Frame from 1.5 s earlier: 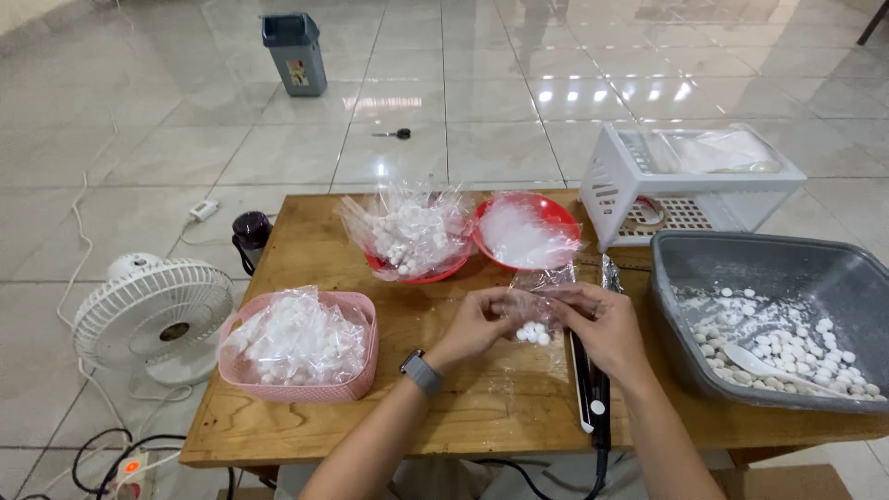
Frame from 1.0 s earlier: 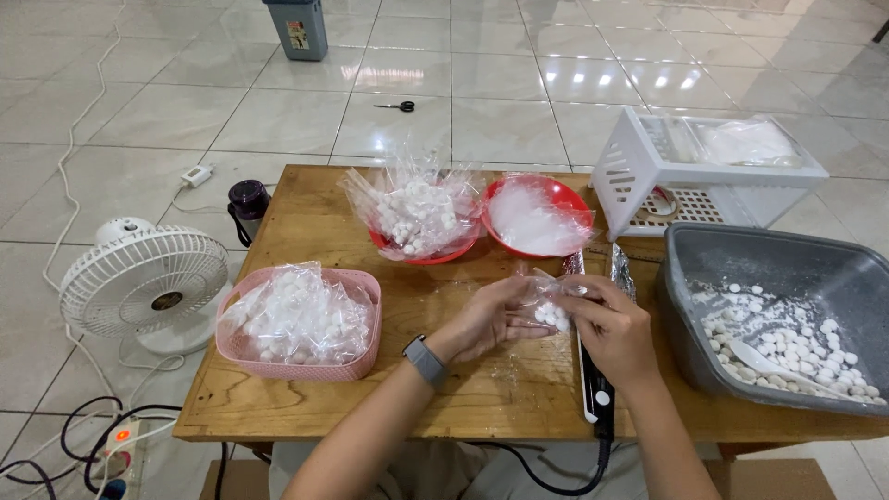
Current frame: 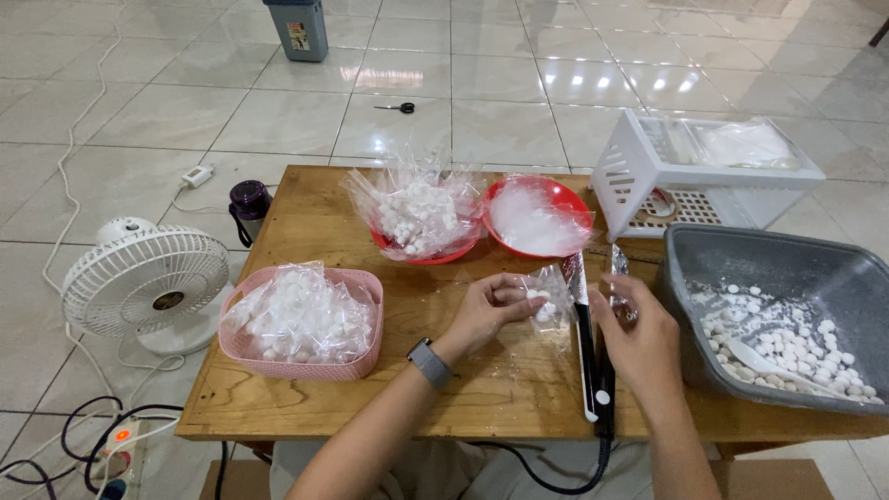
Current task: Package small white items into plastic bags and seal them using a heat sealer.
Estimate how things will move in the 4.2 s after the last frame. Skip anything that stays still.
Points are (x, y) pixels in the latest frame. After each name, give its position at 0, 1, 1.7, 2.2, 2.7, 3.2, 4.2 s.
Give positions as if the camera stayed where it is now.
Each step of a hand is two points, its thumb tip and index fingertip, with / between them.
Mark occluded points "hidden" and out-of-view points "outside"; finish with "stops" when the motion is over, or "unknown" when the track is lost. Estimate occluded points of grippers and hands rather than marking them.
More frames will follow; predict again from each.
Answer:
small clear bag of white pieces: (547, 303) (543, 292) stops
left hand: (545, 304)/(536, 281) (532, 291)/(522, 275) (529, 288)/(524, 276) (529, 287)/(523, 277) (529, 286)/(527, 272) (532, 285)/(526, 288) (532, 285)/(516, 292)
right hand: (590, 296)/(602, 277) (590, 372)/(567, 359) (591, 371)/(568, 364) (590, 371)/(570, 366) (584, 370)/(566, 367) (595, 362)/(576, 351) (581, 369)/(569, 355)

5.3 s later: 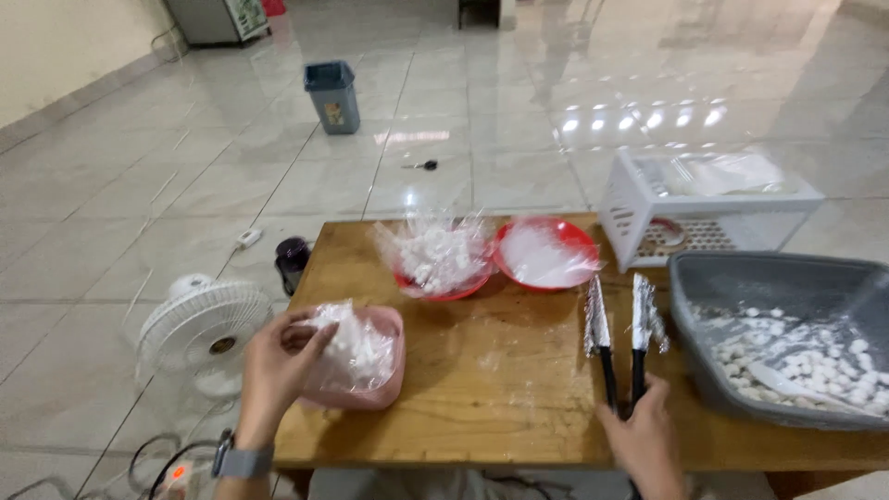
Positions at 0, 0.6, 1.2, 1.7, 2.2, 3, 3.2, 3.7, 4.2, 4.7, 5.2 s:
small clear bag of white pieces: hidden hidden hidden (456, 251) (471, 309) (529, 357) (535, 373) (531, 380) (529, 377) (530, 384) (528, 392)
left hand: (334, 330)/(317, 315) (380, 277)/(372, 275) (388, 246)/(389, 253) (454, 237)/(460, 239) (466, 281)/(479, 273) (542, 388)/(524, 324) (569, 402)/(552, 364) (558, 427)/(540, 379) (545, 414)/(537, 371) (516, 368)/(517, 359) (466, 363)/(518, 366)
right hand: (597, 402)/(641, 384) (599, 399)/(648, 377) (600, 396)/(647, 371) (601, 395)/(644, 372) (602, 395)/(645, 369) (547, 353)/(556, 339) (546, 354)/(558, 339) (559, 357)/(558, 342) (563, 365)/(560, 335) (549, 381)/(557, 362) (563, 382)/(554, 377)

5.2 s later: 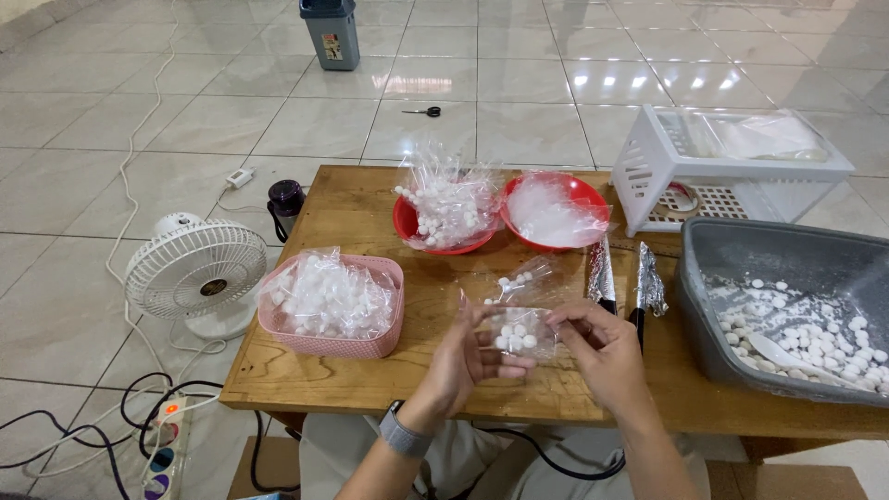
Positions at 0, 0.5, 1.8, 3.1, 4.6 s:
foil-wrapped hair straightener: (622, 308) (622, 308) (642, 330) (573, 364) (613, 354)
small clear bag of white pieces: (520, 335) (524, 351) (499, 323) (520, 303) (426, 287)
left hand: (460, 303)/(512, 310) (533, 359)/(520, 332) (486, 318)/(481, 312) (516, 305)/(493, 286) (420, 287)/(405, 268)
right hand: (556, 327)/(547, 321) (536, 336)/(532, 325) (629, 357)/(652, 359) (577, 399)/(553, 380) (598, 388)/(602, 386)

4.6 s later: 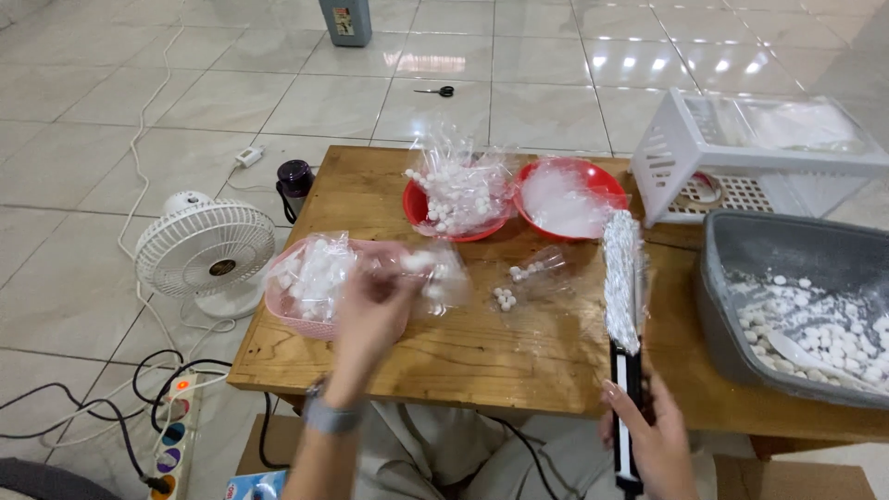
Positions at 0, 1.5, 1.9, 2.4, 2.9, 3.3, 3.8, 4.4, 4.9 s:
foil-wrapped hair straightener: (625, 350) (668, 316) (668, 316) (668, 316) (668, 316) (668, 316) (672, 337) (636, 367) (618, 374)
small clear bag of white pieces: (514, 296) (563, 299) (570, 311) (572, 326) (569, 321) (572, 315) (552, 294) (566, 312) (554, 312)
left hand: (426, 275)/(410, 255) (558, 301)/(546, 301) (554, 316)/(549, 304) (540, 301)/(561, 306) (571, 336)/(561, 311) (563, 324)/(549, 289) (546, 300)/(541, 285) (558, 323)/(544, 281) (552, 321)/(520, 298)
right hand: (607, 384)/(611, 381) (593, 347)/(625, 304) (596, 325)/(598, 304) (606, 322)/(589, 317) (608, 333)/(590, 308) (608, 322)/(609, 306) (651, 361)/(672, 365) (648, 392)/(618, 388) (628, 399)/(605, 396)

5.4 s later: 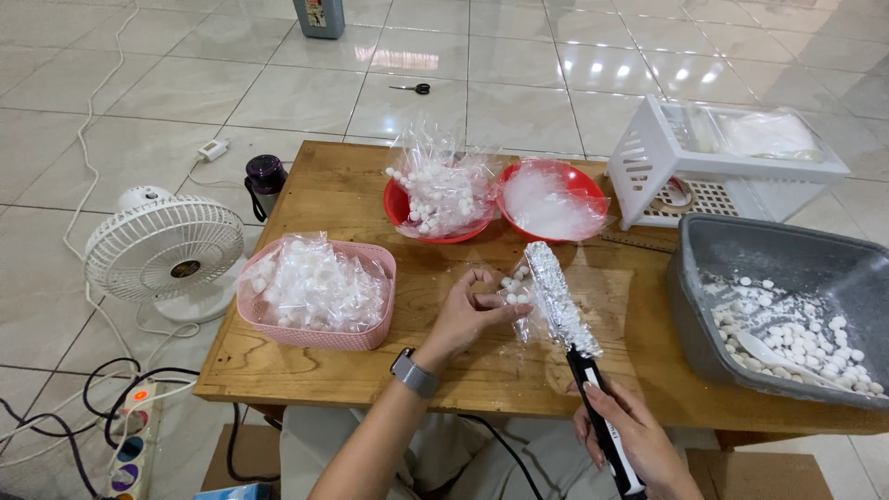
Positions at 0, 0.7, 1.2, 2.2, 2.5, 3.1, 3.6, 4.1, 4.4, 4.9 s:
foil-wrapped hair straightener: (582, 364) (585, 363) (587, 360) (624, 346) (629, 337) (637, 329) (631, 317) (626, 313) (631, 312) (641, 332)
small clear bag of white pieces: (522, 304) (526, 301) (526, 301) (509, 290) (342, 260) (267, 270) hidden hidden hidden hidden
small clear bag of white pieces: (522, 271) (522, 271) (522, 271) (522, 271) (522, 271) (522, 271) (522, 271) (522, 271) (527, 265) (558, 250)
left hand: (522, 311)/(491, 289) (519, 310)/(496, 290) (518, 307)/(490, 288) (504, 302)/(473, 278) (364, 277)/(326, 249) (274, 271)/(229, 260) (262, 277)/(237, 276) (535, 262)/(520, 252) (528, 252)/(526, 251) (536, 252)/(537, 251)
right hand: (588, 386)/(570, 390) (592, 388)/(568, 387) (596, 383)/(565, 381) (602, 378)/(611, 383) (607, 369)/(655, 352) (604, 359)/(647, 335) (597, 356)/(645, 331) (593, 341)/(632, 331) (594, 343)/(633, 333) (595, 301)/(608, 278)

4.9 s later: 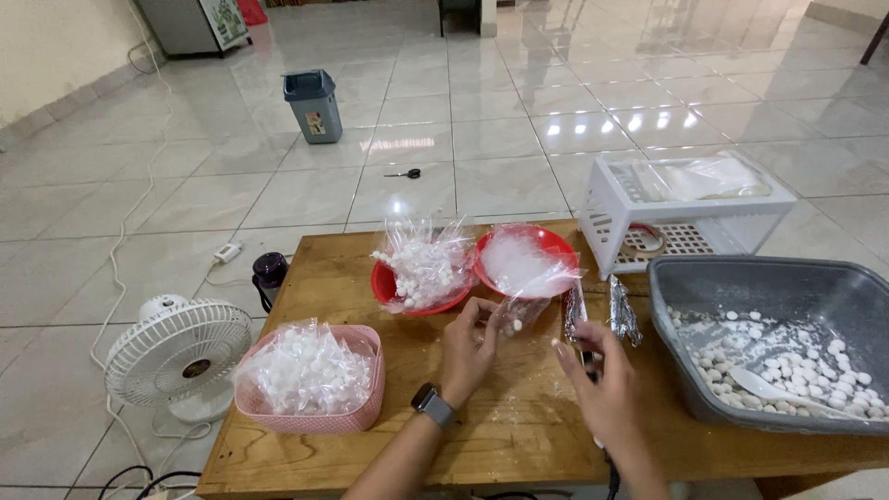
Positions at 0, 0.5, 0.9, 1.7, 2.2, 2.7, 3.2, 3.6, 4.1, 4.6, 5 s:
small clear bag of white pieces: (522, 308) (508, 322) (506, 318) (506, 325) (504, 326) (519, 325) (521, 329) (525, 341) (527, 347) (526, 335) (512, 335)
left hand: (500, 313)/(502, 312) (491, 316)/(492, 320) (483, 320)/(496, 310) (485, 321)/(488, 321) (521, 337)/(515, 338) (519, 336)/(511, 325) (507, 323)/(505, 319) (509, 325)/(511, 327) (514, 335)/(517, 335) (504, 325)/(508, 333) (491, 312)/(498, 322)
right hand: (559, 352)/(572, 329) (520, 320)/(551, 283) (525, 311)/(532, 285) (514, 320)/(522, 288) (504, 316)/(511, 290) (513, 301)/(524, 276) (526, 308)/(527, 289) (541, 341)/(540, 314) (558, 323)/(560, 324) (553, 304)/(562, 280) (521, 341)/(529, 307)

